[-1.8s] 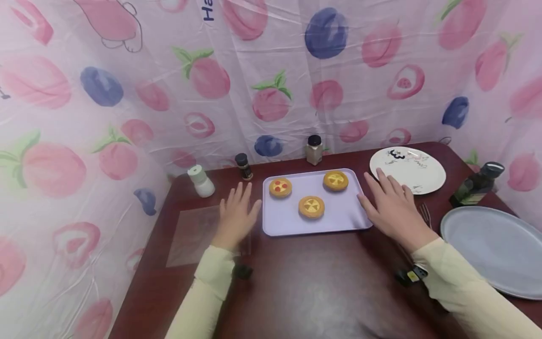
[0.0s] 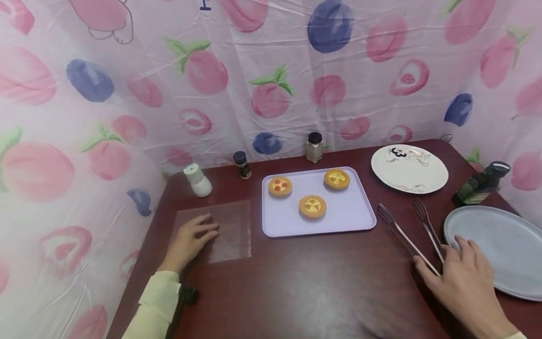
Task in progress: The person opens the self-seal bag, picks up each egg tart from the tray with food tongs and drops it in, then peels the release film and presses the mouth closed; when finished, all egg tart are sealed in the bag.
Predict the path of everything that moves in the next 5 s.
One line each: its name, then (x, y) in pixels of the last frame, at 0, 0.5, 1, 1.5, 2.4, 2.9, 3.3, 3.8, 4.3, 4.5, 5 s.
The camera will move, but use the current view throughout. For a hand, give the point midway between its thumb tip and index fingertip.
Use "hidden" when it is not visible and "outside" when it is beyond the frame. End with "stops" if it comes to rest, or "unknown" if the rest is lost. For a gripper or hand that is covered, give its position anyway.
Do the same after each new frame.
clear self-seal plastic bag: (216, 232) (216, 229) (218, 225) (221, 220) (224, 219) (222, 217) (222, 218) (221, 217) stops
metal food tongs: (419, 244) (419, 230) (403, 219) (357, 199) (315, 187) (306, 188) (304, 186) (298, 188) (268, 206) (259, 208) (248, 211)
egg tart with red topping: (280, 186) (280, 186) (280, 186) (280, 186) (280, 186) (280, 186) (279, 183) (273, 184) (242, 210) (233, 212) (221, 213)
left hand: (221, 230) (220, 230) (218, 224) (213, 218) (215, 217) (212, 216) (213, 217) (213, 216) (215, 217) stops
right hand: (436, 255) (439, 243) (422, 236) (374, 213) (335, 197) (326, 198) (327, 199) (326, 196) (298, 212) (288, 213) (273, 218)

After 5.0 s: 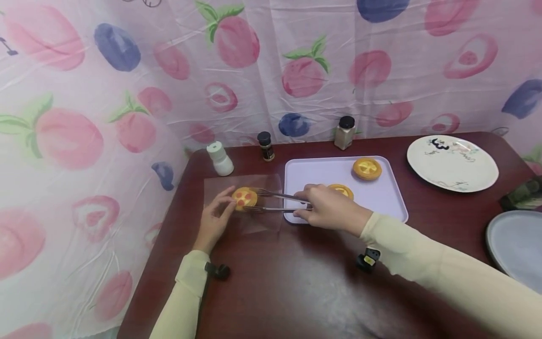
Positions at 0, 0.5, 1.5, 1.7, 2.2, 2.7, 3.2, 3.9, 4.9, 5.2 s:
clear self-seal plastic bag: (242, 204) (247, 205) (253, 205) (254, 204) (256, 203) (255, 206) (256, 203) stops
metal food tongs: (283, 202) (281, 203) (279, 207) (280, 208) (280, 208) (287, 209) (280, 207) (355, 200) (384, 209) (379, 207)
left hand: (240, 203) (245, 202) (253, 201) (255, 202) (256, 204) (253, 202) (255, 202) (253, 196) stops
right hand: (298, 208) (298, 210) (293, 213) (292, 212) (291, 213) (298, 213) (292, 213) (372, 207) (401, 216) (399, 213)

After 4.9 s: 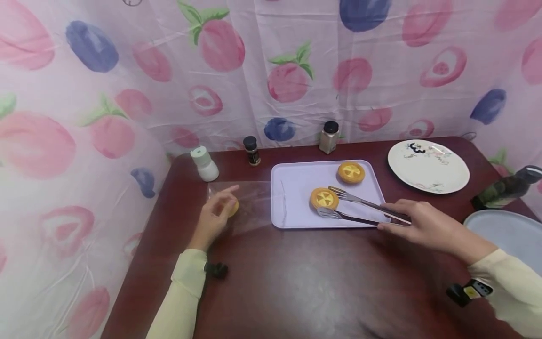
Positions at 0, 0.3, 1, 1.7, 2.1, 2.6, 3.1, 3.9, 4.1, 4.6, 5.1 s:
metal food tongs: (368, 211) (364, 210) (312, 207) (282, 215) (277, 216) (308, 213) (380, 186) (383, 175) (384, 175) (360, 201) (309, 208)
egg tart with yellow topping: (324, 200) (322, 200) (271, 204) (247, 218) (245, 218) (242, 215) stops
egg tart with yellow topping: (351, 172) (351, 172) (351, 172) (351, 172) (351, 172) (351, 172) (351, 172) (350, 171) (349, 172) (317, 199) (273, 207)
right hand: (385, 218) (383, 215) (332, 211) (302, 214) (298, 216) (323, 216) (398, 191) (402, 184) (402, 184) (378, 204) (328, 210)

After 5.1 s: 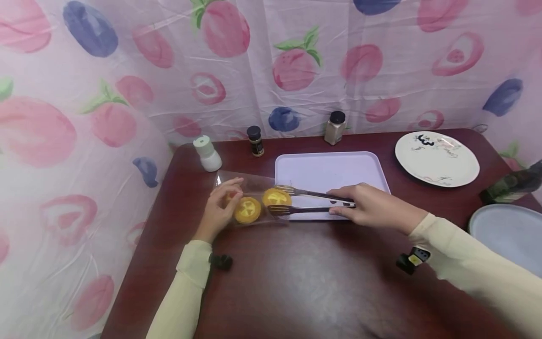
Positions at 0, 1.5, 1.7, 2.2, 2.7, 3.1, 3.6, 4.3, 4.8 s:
clear self-seal plastic bag: (252, 198) (244, 195) (245, 194) (243, 194) (244, 193) (247, 193) (246, 197) (249, 196) (276, 188)
metal food tongs: (315, 202) (293, 195) (291, 192) (289, 191) (372, 195) (418, 220) (525, 277) stops
egg tart with red topping: hidden hidden hidden hidden hidden hidden (225, 193) (232, 189) (268, 203)
egg tart with yellow topping: (247, 210) (247, 210) (247, 210) (247, 210) (247, 210) (247, 210) (247, 210) (252, 207) (301, 204)
egg tart with yellow topping: (277, 200) (261, 191) (260, 190) (260, 188) (260, 188) (260, 188) (260, 188) (262, 190) (271, 185)
left hand: (246, 194) (244, 191) (245, 192) (246, 191) (246, 190) (246, 192) (259, 160) (276, 176) (247, 167)
right hand: (333, 204) (317, 205) (314, 201) (312, 204) (391, 209) (428, 231) (366, 205) (272, 214) (318, 202)

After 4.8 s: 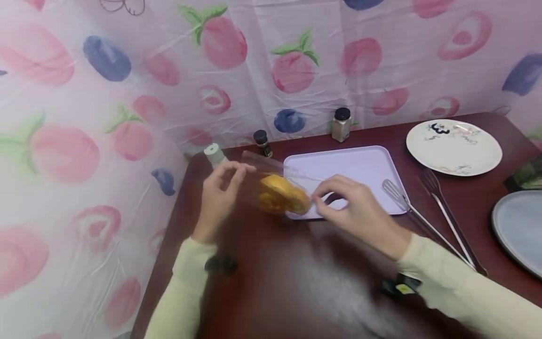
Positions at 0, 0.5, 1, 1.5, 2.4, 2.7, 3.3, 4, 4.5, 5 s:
clear self-seal plastic bag: (278, 188) (329, 230) (340, 217) (341, 211) (331, 235) (330, 229) (334, 228) (333, 226) (336, 227) (323, 228)
egg tart with red topping: (271, 202) (324, 254) (332, 237) (325, 255) (322, 269) (320, 267) (316, 265) (317, 262) (316, 262) (309, 257)
egg tart with yellow topping: (296, 201) (348, 234) (355, 223) (346, 229) (343, 233) (342, 234) (342, 238) (342, 234) (343, 235) (330, 226)
egg tart with yellow topping: (275, 186) (310, 233) (319, 225) (318, 237) (324, 246) (321, 242) (315, 242) (314, 240) (313, 240) (302, 238)
thin clear release film strip: hidden hidden hidden hidden hidden (347, 191) hidden hidden hidden (449, 195)
left hand: (250, 170) (289, 206) (306, 204) (323, 208) (329, 210) (321, 206) (319, 202) (321, 205) (316, 201) (302, 198)
right hand: (319, 199) (384, 194) (408, 195) (337, 219) (336, 207) (369, 186) (466, 173) (386, 179) (422, 182) (366, 189)

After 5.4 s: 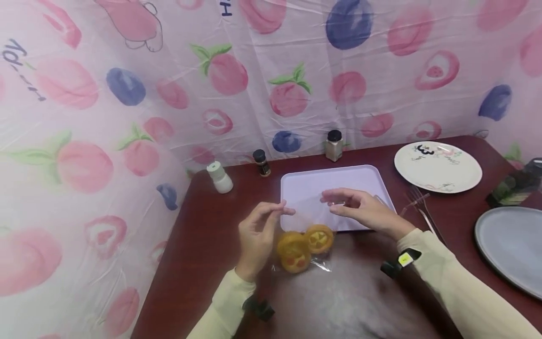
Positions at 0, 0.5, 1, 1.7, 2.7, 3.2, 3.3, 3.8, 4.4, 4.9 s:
clear self-seal plastic bag: (307, 234) (303, 235) (309, 232) (316, 232) (322, 229) (323, 226) (323, 226) (332, 227) (328, 236) (323, 234)
egg tart with red topping: (296, 261) (291, 261) (305, 253) (314, 252) (319, 250) (323, 247) (323, 247) (329, 248) (326, 253) (319, 253)
egg tart with yellow topping: (318, 238) (313, 240) (324, 235) (332, 234) (337, 229) (341, 227) (342, 227) (349, 230) (334, 225) (334, 230)
egg tart with yellow topping: (292, 246) (282, 244) (291, 235) (299, 235) (304, 231) (309, 230) (308, 230) (316, 229) (316, 236) (312, 237)
left hand: (288, 209) (271, 206) (269, 209) (277, 219) (285, 216) (284, 213) (287, 212) (300, 211) (307, 214) (305, 217)
right hand: (334, 202) (341, 206) (349, 199) (359, 201) (364, 197) (369, 197) (369, 198) (375, 196) (315, 212) (320, 212)

